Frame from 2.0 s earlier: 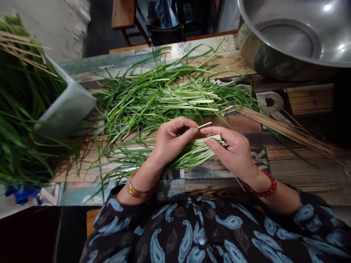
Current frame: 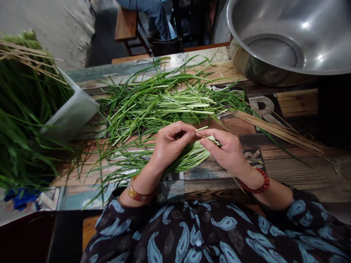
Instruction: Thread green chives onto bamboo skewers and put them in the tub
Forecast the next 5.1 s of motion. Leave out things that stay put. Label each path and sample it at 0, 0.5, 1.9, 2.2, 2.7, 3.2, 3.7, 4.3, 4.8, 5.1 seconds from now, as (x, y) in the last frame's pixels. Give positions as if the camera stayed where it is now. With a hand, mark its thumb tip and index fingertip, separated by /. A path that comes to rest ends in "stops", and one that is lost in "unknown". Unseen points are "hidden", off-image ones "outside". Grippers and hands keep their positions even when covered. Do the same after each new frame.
single green chive stalk: (197, 131) (198, 131) (201, 137) (201, 137) hidden hidden hidden hidden hidden hidden
left hand: (196, 133)/(197, 134) (197, 133)/(198, 135) (200, 138)/(200, 144) (199, 139)/(202, 139) (194, 132)/(196, 131) (197, 115)/(195, 114) (193, 132)/(196, 131) (190, 133)/(194, 135) stops
right hand: (201, 140)/(195, 136) (202, 138)/(195, 136) (201, 140)/(205, 135) (201, 140)/(205, 135) (199, 139)/(202, 138) (200, 139)/(201, 138) (200, 141)/(198, 135) stops

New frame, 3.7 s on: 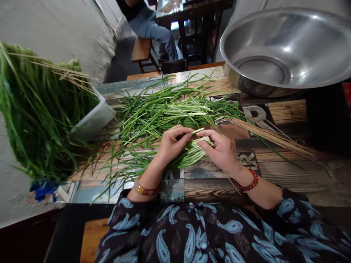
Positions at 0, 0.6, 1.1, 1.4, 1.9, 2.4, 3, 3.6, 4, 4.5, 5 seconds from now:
left hand: (192, 134)/(195, 133) (190, 134)/(193, 137) (190, 135)/(193, 137) (192, 136)/(194, 137) (192, 137)/(193, 138) (192, 136)/(193, 138) (191, 136)/(193, 137) (192, 136)/(192, 141) (191, 136)/(192, 140) (193, 139)/(196, 140) (192, 138)/(196, 134)
right hand: (198, 141)/(197, 136) (198, 142)/(197, 137) (198, 140)/(196, 138) (198, 140)/(197, 138) (198, 141)/(201, 128) (198, 140)/(197, 131) (199, 140)/(195, 127) (199, 140)/(196, 128) (200, 140)/(196, 126) (200, 139)/(197, 133) (203, 135)/(199, 127)

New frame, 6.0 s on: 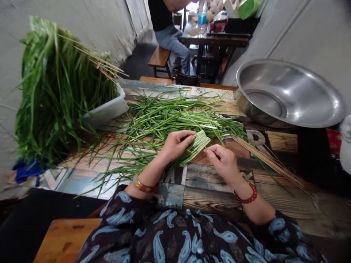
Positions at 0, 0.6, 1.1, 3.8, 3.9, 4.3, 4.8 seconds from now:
bamboo skewer threaded with chives: (192, 148) (186, 151) (190, 152) (245, 157) (251, 154) (267, 149) (197, 168)
left hand: (195, 137)/(198, 136) (207, 144)/(202, 146) (205, 142)/(201, 148) (134, 144)/(136, 134) (137, 141)/(138, 136) (138, 118)/(138, 121) (130, 125)/(134, 124)
right hand: (208, 150)/(206, 156) (209, 150)/(205, 154) (211, 151)/(208, 156) (287, 142)/(281, 142) unknown

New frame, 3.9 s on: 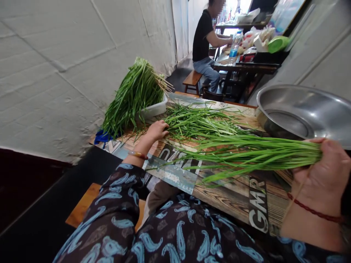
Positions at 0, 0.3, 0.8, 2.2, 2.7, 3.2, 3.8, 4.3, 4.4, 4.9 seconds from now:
bamboo skewer threaded with chives: (262, 156) (276, 151) (211, 162) (205, 162) (205, 162) (206, 161) (207, 163) (205, 146) (209, 148) (210, 153)
single green chive stalk: hidden hidden hidden (167, 125) (175, 85) (208, 117) (212, 137) (204, 159) (207, 151) (221, 137)
left hand: (168, 133)/(169, 130) (174, 116)/(173, 118) (169, 118)/(171, 118) (167, 123)/(169, 123) (176, 68)/(175, 70) (212, 120)/(210, 121) (209, 137)/(210, 141) (202, 157)/(201, 161) (206, 151)/(207, 155) (224, 134)/(222, 142)

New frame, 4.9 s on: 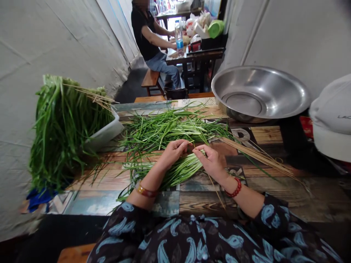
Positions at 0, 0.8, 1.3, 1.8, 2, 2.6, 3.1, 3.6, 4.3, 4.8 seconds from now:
bamboo skewer threaded with chives: (184, 167) (185, 163) (186, 164) (187, 165) (187, 165) (187, 164) (188, 165) (189, 164) (191, 167) (180, 169)
single green chive stalk: (190, 144) (191, 143) (192, 146) (192, 147) (192, 146) (192, 145) (193, 147) (193, 147) (196, 153) hidden
left hand: (191, 142)/(193, 148) (191, 146)/(195, 147) (192, 150)/(194, 150) (192, 149)/(195, 149) (193, 149)/(195, 149) (193, 149)/(196, 148) (192, 149)/(195, 146) (191, 149)/(192, 151) (194, 155)/(195, 157) (163, 141)/(162, 143)
right hand: (195, 150)/(194, 152) (196, 150)/(193, 151) (195, 151)/(191, 153) (195, 151)/(191, 152) (195, 152)/(191, 152) (196, 152)/(191, 151) (196, 152)/(195, 146) (196, 152)/(194, 142) (197, 152)/(199, 153) (197, 152)/(199, 153)

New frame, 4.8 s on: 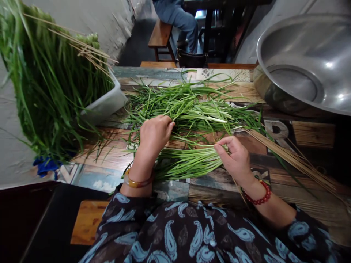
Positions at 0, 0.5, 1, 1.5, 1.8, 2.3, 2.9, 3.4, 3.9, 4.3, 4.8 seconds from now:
bamboo skewer threaded with chives: (192, 161) (192, 161) (193, 161) (193, 160) (196, 160) (201, 160) (202, 161) stops
single green chive stalk: hidden hidden (177, 112) (172, 117) (193, 127) (209, 136) (213, 138) stops
left hand: (174, 123)/(171, 126) (174, 118)/(172, 119) (177, 115)/(177, 115) (166, 111)/(176, 114) (197, 130)/(207, 120) (209, 138)/(209, 139) (214, 141)/(211, 142) (211, 139)/(212, 141) (210, 139)/(210, 142) stops
right hand: (216, 145)/(218, 146) (215, 145)/(218, 146) (215, 145)/(217, 147) (215, 144)/(217, 146) (216, 144)/(217, 146) (216, 146)/(215, 143) (214, 145)/(213, 143) (215, 145)/(212, 141) (215, 145)/(212, 142) (215, 145)/(212, 142) (214, 145)/(215, 133)

